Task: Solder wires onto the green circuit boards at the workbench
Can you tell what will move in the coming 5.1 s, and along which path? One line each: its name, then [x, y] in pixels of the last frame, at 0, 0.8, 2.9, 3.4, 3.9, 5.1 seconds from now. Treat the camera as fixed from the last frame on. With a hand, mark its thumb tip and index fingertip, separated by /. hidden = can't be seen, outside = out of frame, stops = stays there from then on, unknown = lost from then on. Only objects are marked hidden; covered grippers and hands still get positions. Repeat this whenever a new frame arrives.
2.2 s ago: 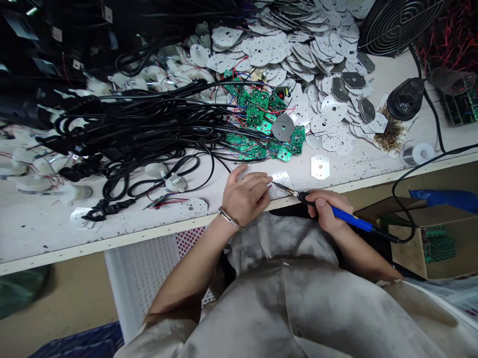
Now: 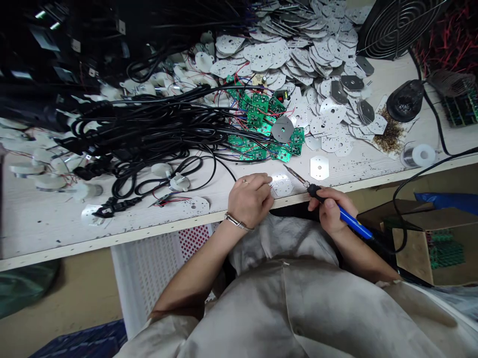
blue soldering iron: hidden [307, 213] hidden [303, 209] [305, 208] [323, 210]
left hand: [270, 191]/[270, 194] [261, 184]/[260, 189] [284, 193]/[276, 199] [288, 200]/[288, 196] [278, 190]/[280, 191] [276, 191]/[278, 191]

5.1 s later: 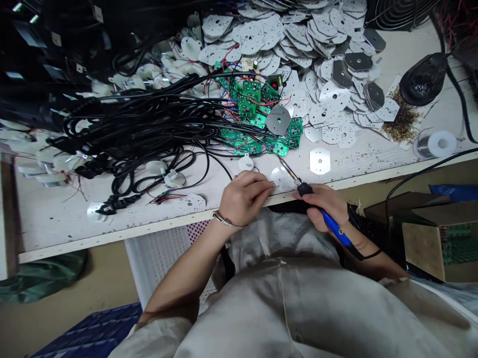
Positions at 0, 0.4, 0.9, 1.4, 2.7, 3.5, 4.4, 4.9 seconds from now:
blue soldering iron: [321, 209] [347, 206] [344, 205] [344, 202] [306, 202] [345, 203] stops
right hand: [309, 212]/[301, 202] [334, 197]/[319, 196] [325, 196]/[312, 196] [326, 188]/[312, 191] [293, 202]/[290, 193] [334, 193]/[318, 191] [325, 189]/[311, 191] [329, 190]/[314, 192]

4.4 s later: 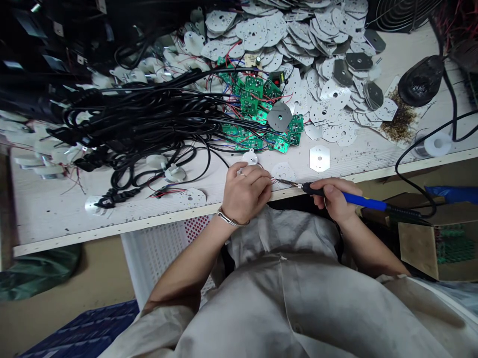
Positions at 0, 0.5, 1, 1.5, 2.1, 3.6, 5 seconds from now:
blue soldering iron: [342, 196] [343, 197] [346, 196] [345, 182] [344, 169] [319, 184] [425, 174]
white hexagonal LED plate: [282, 176] [282, 176] [282, 176] [283, 174] [219, 189] stops
white hexagonal LED plate: [320, 158] [320, 158] [320, 158] [319, 158] hidden [295, 168] [296, 170]
left hand: [271, 183]/[272, 186] [271, 183]/[272, 187] [270, 183]/[271, 186] [269, 182]/[271, 178] [193, 191]/[193, 188] [279, 183]/[286, 182] [288, 174]/[288, 176]
right hand: [324, 184]/[311, 187] [328, 185]/[313, 188] [333, 182]/[318, 184] [328, 176]/[331, 165] [339, 166]/[334, 151] [308, 180]/[302, 170] [434, 153]/[422, 146]

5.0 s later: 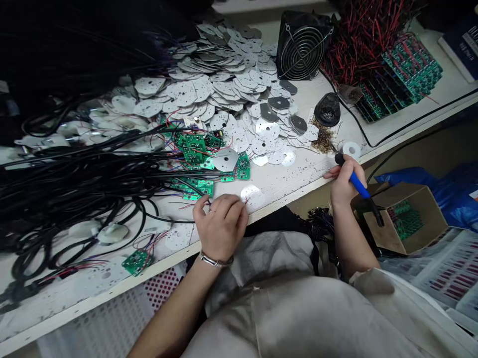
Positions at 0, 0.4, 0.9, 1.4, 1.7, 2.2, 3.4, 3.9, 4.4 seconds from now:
blue soldering iron: [353, 177] [315, 202] [304, 203] [304, 205] [303, 206] [281, 212] [303, 211] [302, 211] [293, 208]
right hand: [351, 160]/[344, 156] [305, 193]/[292, 194] [291, 196]/[279, 201] [291, 198]/[281, 202] [288, 200]/[278, 204] [272, 218]/[262, 207] [291, 204]/[279, 206] [291, 205]/[278, 207] [285, 210]/[280, 196]

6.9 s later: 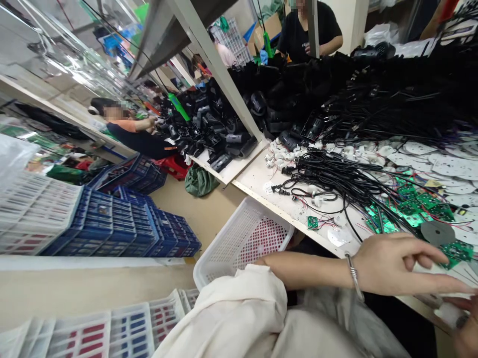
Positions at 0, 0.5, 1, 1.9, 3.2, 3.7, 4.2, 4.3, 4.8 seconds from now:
blue soldering iron: hidden hidden hidden outside hidden hidden [474, 325] outside [474, 325]
left hand: [468, 298]/[450, 266] outside outside [452, 274]/[457, 279] [477, 290]/[468, 288] [463, 288]/[460, 290] [438, 253]/[441, 255] [437, 271]/[438, 274] [436, 270]/[437, 274]

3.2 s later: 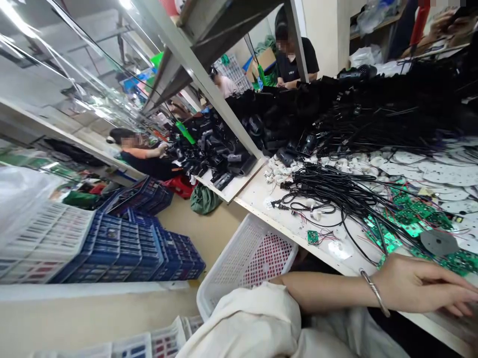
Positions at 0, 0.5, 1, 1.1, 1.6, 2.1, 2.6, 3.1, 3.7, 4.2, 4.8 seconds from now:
left hand: outside outside [442, 267]/[446, 269] [448, 288]/[449, 291] [448, 287]/[450, 291] [443, 283]/[442, 289] [440, 282]/[441, 289] [443, 283]/[441, 289] [444, 286]/[441, 292] stops

